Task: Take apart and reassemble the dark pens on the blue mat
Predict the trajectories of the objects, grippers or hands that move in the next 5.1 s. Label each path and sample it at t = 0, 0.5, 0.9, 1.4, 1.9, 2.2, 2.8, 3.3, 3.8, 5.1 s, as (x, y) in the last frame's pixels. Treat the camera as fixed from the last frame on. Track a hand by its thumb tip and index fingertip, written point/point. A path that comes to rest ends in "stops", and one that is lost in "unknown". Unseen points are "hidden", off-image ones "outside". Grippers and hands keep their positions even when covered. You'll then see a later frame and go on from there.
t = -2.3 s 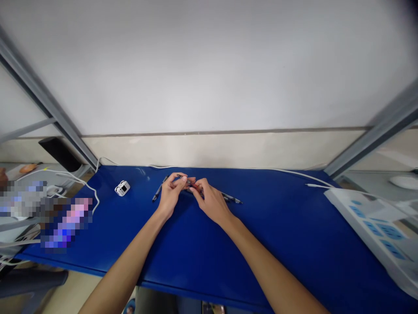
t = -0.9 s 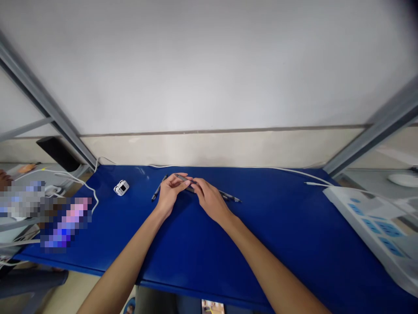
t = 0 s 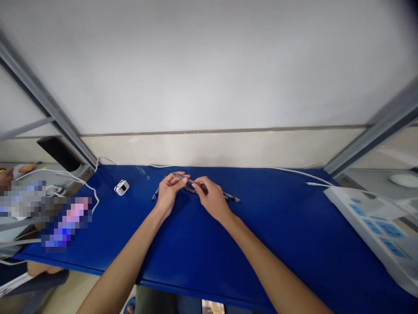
dark click pen: (187, 180) (193, 179) (198, 178) (204, 177) (217, 182) (224, 187) (225, 186) (220, 177) (186, 185) (171, 182)
left hand: (187, 179)/(185, 174) (188, 179)/(185, 175) (192, 184)/(192, 180) (197, 190)/(195, 185) (187, 177)/(187, 177) (186, 177)/(187, 177) (183, 175)/(184, 176) (183, 175)/(183, 176) (186, 176)/(187, 175) (174, 181)/(178, 172)
right hand: (195, 185)/(195, 185) (202, 176)/(200, 179) (201, 177)/(199, 173) (198, 178)/(203, 175) (226, 163)/(220, 173) (235, 168)/(233, 180) (237, 168)/(234, 180) (231, 163)/(223, 170) (187, 196)/(185, 186) (199, 183)/(198, 181)

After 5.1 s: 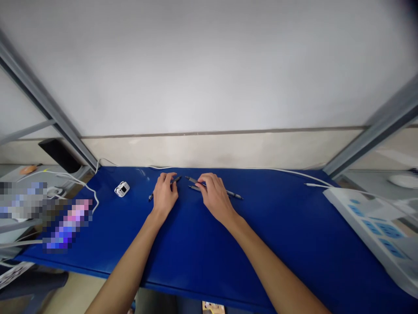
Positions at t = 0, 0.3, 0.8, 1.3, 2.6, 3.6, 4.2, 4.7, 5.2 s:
dark click pen: (171, 183) (171, 184) (162, 194) stops
dark click pen: (195, 188) (195, 188) (199, 186) (198, 185) (194, 187) (197, 189) (194, 185) (186, 181) (184, 186)
left hand: (175, 182)/(178, 173) (178, 181)/(181, 174) (185, 180)/(186, 176) (189, 181)/(193, 175) (190, 182)/(189, 180) (195, 186)/(194, 182) (188, 179)/(191, 174) (181, 176)/(183, 173) (184, 176)/(189, 172)
right hand: (200, 184)/(198, 182) (202, 183)/(200, 181) (197, 186)/(199, 188) (198, 185)/(197, 188) (192, 190)/(197, 192) (194, 191)/(194, 186) (192, 189)/(195, 197) (198, 188)/(193, 190) (209, 216)/(206, 197)

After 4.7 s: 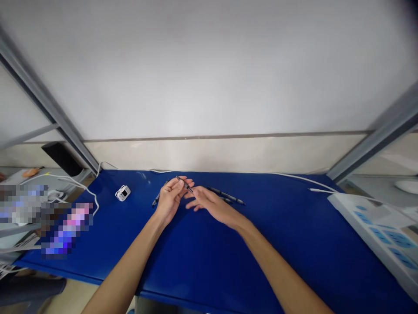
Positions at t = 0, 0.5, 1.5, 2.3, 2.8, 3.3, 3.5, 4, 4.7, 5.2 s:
dark click pen: (187, 187) (185, 192) (189, 190) (192, 197) (193, 197) (192, 193) (193, 193) (192, 189) (193, 189) (202, 197)
left hand: (182, 182)/(183, 178) (185, 182)/(189, 177) (192, 188)/(191, 186) (186, 183)/(188, 179) (187, 184)/(188, 179) (185, 182)/(186, 179) (185, 183)/(184, 183) (183, 180)/(181, 181) (175, 176)/(175, 176) (173, 177)/(173, 176)
right hand: (199, 194)/(194, 196) (211, 224)/(208, 204) (190, 197)/(193, 211) (196, 190)/(195, 208) (196, 190)/(194, 208) (196, 192)/(192, 202) (194, 195)/(196, 201) (196, 195)/(195, 194) (198, 194)/(196, 192) (198, 196)/(197, 190)

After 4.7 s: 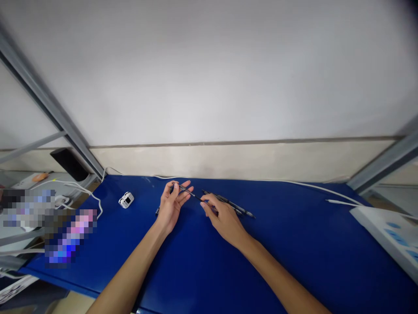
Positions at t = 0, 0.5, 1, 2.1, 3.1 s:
dark click pen: (198, 198) (207, 207) (206, 206) (202, 200) (199, 200)
left hand: (178, 184)/(179, 184) (177, 185)/(177, 183) (176, 184)/(176, 183) (195, 197)/(193, 186) (194, 197)/(192, 184)
right hand: (203, 203)/(200, 201) (202, 206)/(202, 199) (203, 206)/(202, 204) (204, 204)/(204, 207) (204, 205)/(201, 210)

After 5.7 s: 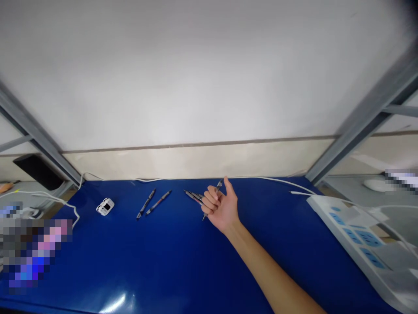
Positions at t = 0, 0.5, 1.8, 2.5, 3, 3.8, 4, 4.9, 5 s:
dark click pen: (158, 202) (158, 202) (161, 205) (155, 204) (133, 222) stops
dark click pen: (212, 201) (209, 198) (196, 190) (193, 193) (188, 196) (186, 198) (183, 197) (187, 198) (187, 197)
right hand: (225, 175)/(220, 198) (219, 178)/(213, 196) (197, 186)/(195, 188) (193, 188)/(191, 192) (188, 197)/(187, 203) (185, 200)/(187, 206) (187, 198)/(185, 204) (188, 199)/(190, 202) (188, 199)/(189, 198)

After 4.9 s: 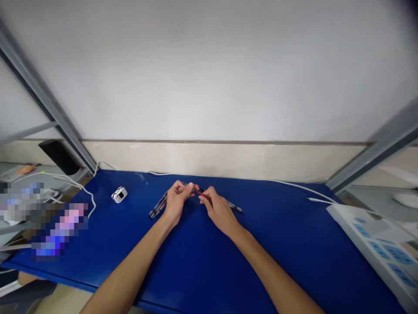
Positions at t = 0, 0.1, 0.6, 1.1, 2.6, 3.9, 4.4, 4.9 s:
dark click pen: (201, 194) (202, 193) (202, 193) (201, 192) (202, 191) (213, 184) (234, 192) (239, 195)
left hand: (192, 184)/(186, 189) (189, 182)/(184, 186) (185, 179)/(185, 181) (179, 177)/(179, 179) (196, 188)/(194, 175) (198, 188)/(198, 186) (189, 182)/(194, 186) (188, 183)/(192, 187)
right hand: (202, 195)/(203, 199) (202, 195)/(202, 194) (203, 195)/(200, 194) (203, 195)/(203, 194) (203, 195)/(205, 197) (220, 180)/(214, 181) (245, 173)/(241, 191) (255, 177)/(250, 194)

